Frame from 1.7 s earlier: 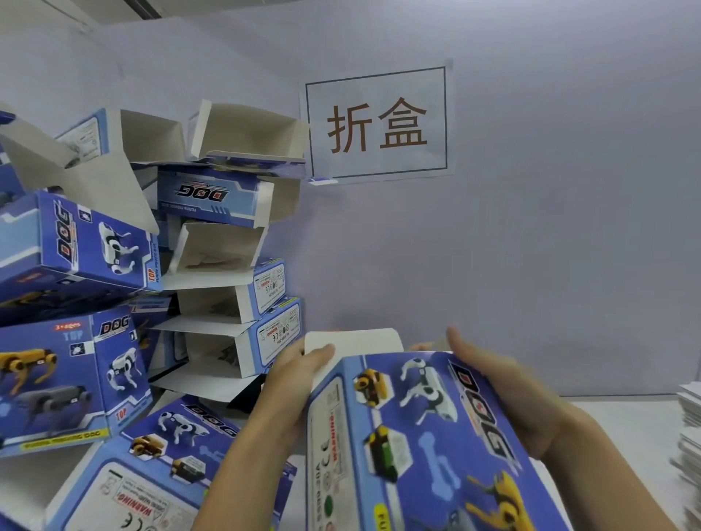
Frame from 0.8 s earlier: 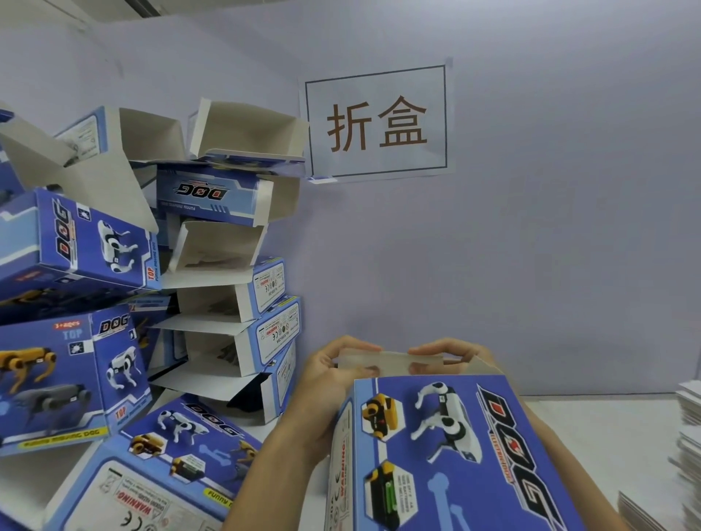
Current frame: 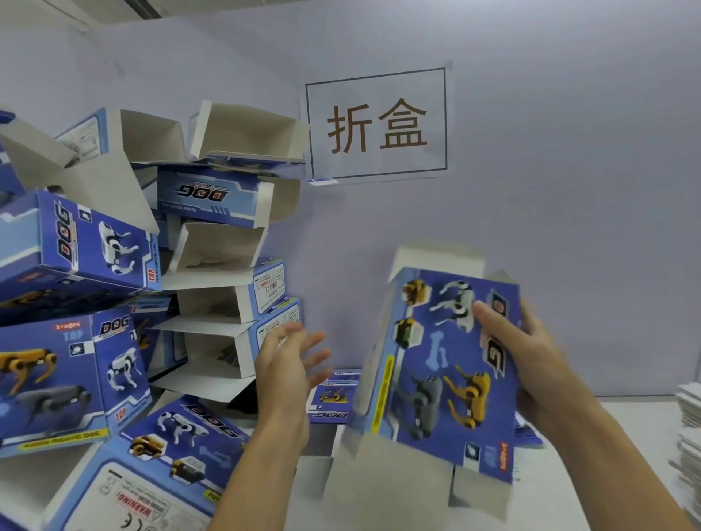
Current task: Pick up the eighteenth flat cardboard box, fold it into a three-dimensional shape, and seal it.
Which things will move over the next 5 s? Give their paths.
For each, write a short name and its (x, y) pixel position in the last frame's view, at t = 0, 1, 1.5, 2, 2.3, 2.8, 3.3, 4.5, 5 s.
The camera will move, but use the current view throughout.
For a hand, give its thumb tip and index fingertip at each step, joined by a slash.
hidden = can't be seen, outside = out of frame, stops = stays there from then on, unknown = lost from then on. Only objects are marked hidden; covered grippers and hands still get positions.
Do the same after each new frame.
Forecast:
blue robot dog cardboard box: (444, 372) (408, 408) (405, 412) (402, 412) (398, 409) (402, 406) (401, 407) (398, 404) (395, 403)
left hand: (300, 327)/(304, 320) (348, 320)/(352, 336) (349, 322)/(338, 293) (342, 326)/(372, 316) (331, 304)/(364, 311) (384, 326)/(369, 316) (379, 331)/(374, 322) (377, 353)/(374, 339) (374, 357)/(376, 345)
right hand: (475, 314)/(472, 289) (437, 304)/(407, 306) (428, 326)/(429, 300) (429, 322)/(414, 315) (452, 309)/(413, 310) (413, 319)/(416, 310) (421, 327)/(418, 321) (418, 347)/(411, 342) (417, 354)/(416, 348)

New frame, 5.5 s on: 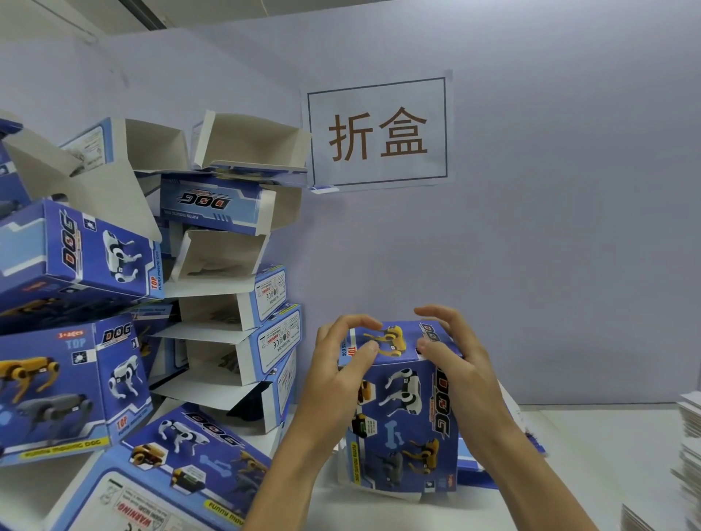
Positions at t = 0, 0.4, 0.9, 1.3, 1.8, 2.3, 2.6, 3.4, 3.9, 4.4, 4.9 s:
blue robot dog cardboard box: (401, 411) (376, 374) (326, 314) (402, 310) (387, 445) (384, 470) (388, 471) (384, 470) (388, 483) (378, 490) (378, 499)
left hand: (379, 338)/(382, 327) (330, 319)/(326, 307) (246, 323)/(265, 327) (338, 337)/(352, 337) (336, 326)/(335, 353) (326, 364)/(331, 378) (332, 367)/(331, 384) (321, 380)/(333, 371) (349, 343)/(359, 348) (346, 340)/(357, 359) (348, 375)/(349, 398)
right hand: (415, 334)/(415, 313) (448, 314)/(444, 294) (389, 374)/(393, 399) (453, 335)/(448, 333) (410, 421)/(412, 341) (393, 388)/(400, 372) (429, 372)/(436, 399) (438, 394)/(425, 371) (425, 366)/(414, 346) (422, 353)/(415, 370) (425, 380)/(428, 388)

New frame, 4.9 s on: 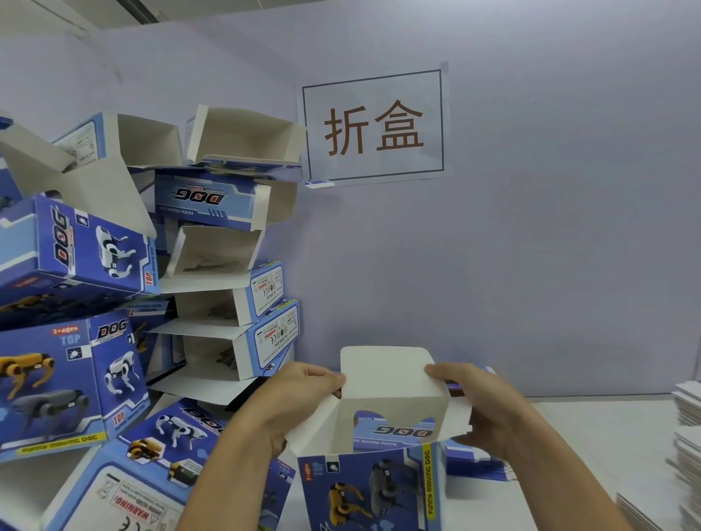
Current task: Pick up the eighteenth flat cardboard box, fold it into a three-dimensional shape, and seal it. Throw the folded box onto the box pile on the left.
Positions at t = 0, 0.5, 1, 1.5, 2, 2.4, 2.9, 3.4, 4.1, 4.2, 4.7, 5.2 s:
blue robot dog cardboard box: (375, 490) (385, 480) (382, 487) (381, 488) (383, 489) (388, 474) (382, 426) (391, 368) (382, 376) (381, 378) (396, 377) (448, 347)
left hand: (345, 369)/(345, 391) (364, 356)/(366, 360) (367, 333)/(372, 316) (367, 329)/(376, 306) (354, 329)/(369, 305) (354, 362)/(354, 348) (318, 334)/(321, 349) (376, 341)/(333, 284) (325, 317)/(330, 293) (328, 324)/(352, 318) (343, 327)/(368, 325) (412, 396)/(393, 337)
right hand: (422, 372)/(424, 381) (427, 326)/(427, 316) (419, 332)/(420, 310) (421, 333)/(420, 311) (419, 339)/(415, 303) (423, 372)/(429, 355) (453, 313)/(422, 322) (438, 314)/(421, 297) (421, 321)/(393, 314) (420, 328)/(401, 317) (434, 324)/(413, 302) (494, 305)/(461, 303)

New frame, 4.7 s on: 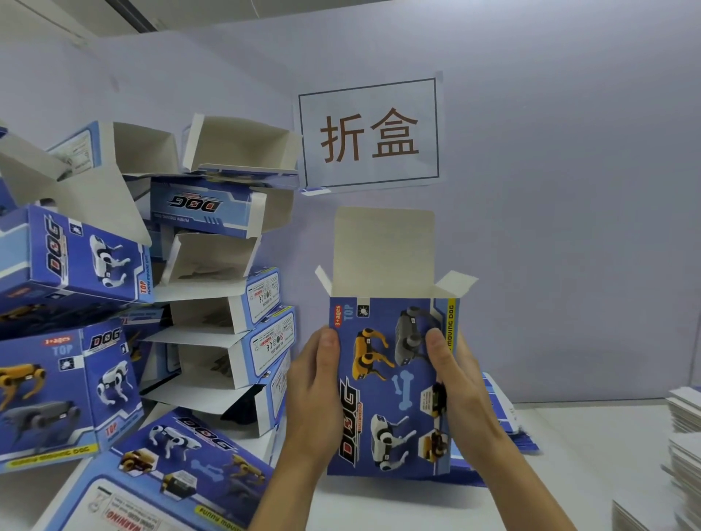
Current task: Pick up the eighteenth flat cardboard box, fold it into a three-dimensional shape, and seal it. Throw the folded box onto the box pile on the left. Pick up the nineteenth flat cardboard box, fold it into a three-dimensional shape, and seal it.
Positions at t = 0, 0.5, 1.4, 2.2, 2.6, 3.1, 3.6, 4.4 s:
blue robot dog cardboard box: (391, 385) (442, 355) outside hidden hidden hidden hidden hidden
blue robot dog cardboard box: (493, 411) (493, 411) (493, 411) (406, 422) (402, 424) (434, 340) (400, 328) (394, 392)
left hand: (337, 336)/(362, 334) (407, 405)/(388, 345) (359, 139)/(350, 157) (375, 459)/(378, 437) (374, 460)/(372, 447) (365, 380)/(363, 355) (352, 299)/(325, 288) (423, 364)/(376, 324)
right hand: (428, 332)/(408, 310) (489, 313)/(456, 310) (472, 402)/(460, 395) (406, 464)/(400, 432) (413, 467)/(407, 441) (476, 361)/(468, 361) (470, 339)/(454, 352) (421, 342)/(414, 319)

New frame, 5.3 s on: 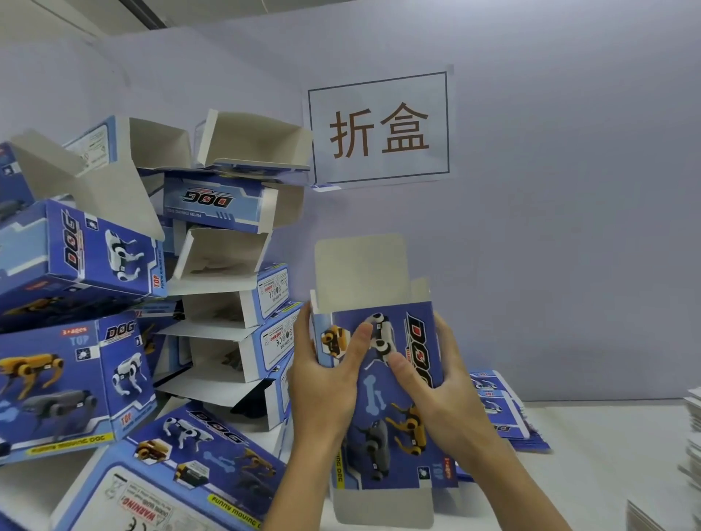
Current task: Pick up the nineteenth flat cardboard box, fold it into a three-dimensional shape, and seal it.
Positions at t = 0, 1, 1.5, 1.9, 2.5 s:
blue robot dog cardboard box: (386, 396) (406, 410) (410, 412) (408, 419) (405, 421)
left hand: (366, 328)/(326, 294) (394, 331)/(348, 291) (359, 311)/(365, 318) (344, 324)/(343, 299) (341, 315)/(358, 301)
right hand: (391, 358)/(414, 307) (422, 337)/(442, 294) (418, 326)/(412, 310) (431, 323)/(431, 309) (434, 323)/(425, 307)

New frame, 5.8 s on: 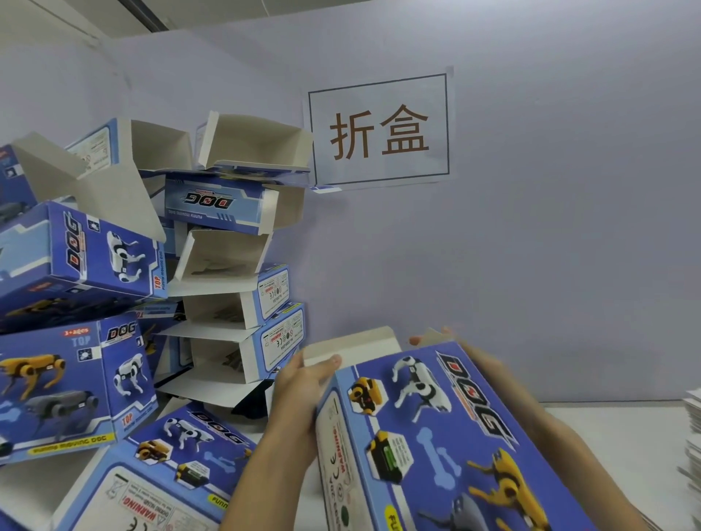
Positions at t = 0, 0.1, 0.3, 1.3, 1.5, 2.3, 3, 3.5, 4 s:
blue robot dog cardboard box: (438, 449) (438, 438) (437, 434) (394, 412) (399, 414) stops
left hand: (338, 357)/(337, 350) (321, 350)/(317, 345) (313, 335)/(303, 339) (385, 323)/(367, 318) (381, 324)/(361, 324) (343, 328)/(358, 324) (372, 335)/(370, 323) (380, 327)/(370, 323) (363, 323)/(377, 330)

